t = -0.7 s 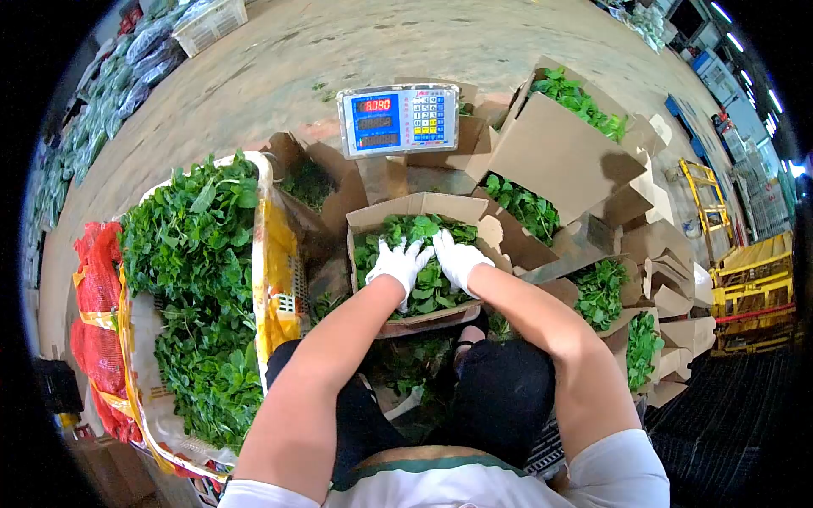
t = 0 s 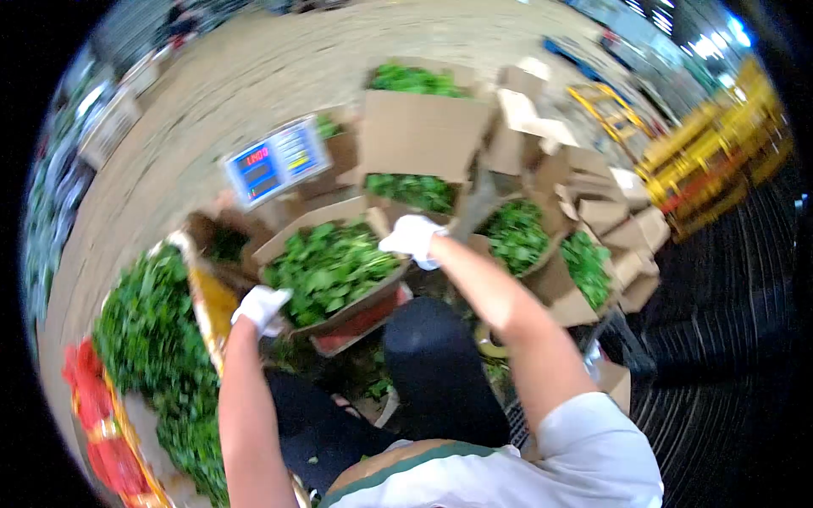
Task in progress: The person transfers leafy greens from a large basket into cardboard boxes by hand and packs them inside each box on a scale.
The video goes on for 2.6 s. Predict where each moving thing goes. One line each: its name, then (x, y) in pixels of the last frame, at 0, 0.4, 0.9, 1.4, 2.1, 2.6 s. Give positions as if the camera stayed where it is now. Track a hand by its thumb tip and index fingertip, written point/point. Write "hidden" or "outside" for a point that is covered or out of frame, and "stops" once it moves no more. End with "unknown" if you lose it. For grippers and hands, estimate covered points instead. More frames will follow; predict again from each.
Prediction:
open cardboard box of leafy greens: (330, 273) (332, 269) (364, 256) (506, 307) (497, 376) (533, 364)
left hand: (291, 290)/(281, 305) (276, 303)/(278, 308) (277, 284)/(278, 286) (415, 277)/(411, 261) (441, 357)/(434, 358) (484, 295)/(484, 278)
right hand: (384, 251)/(401, 249) (400, 263)/(402, 262) (442, 247)/(444, 252) (542, 366)/(541, 369) (516, 421)/(519, 424) (549, 331)/(549, 340)

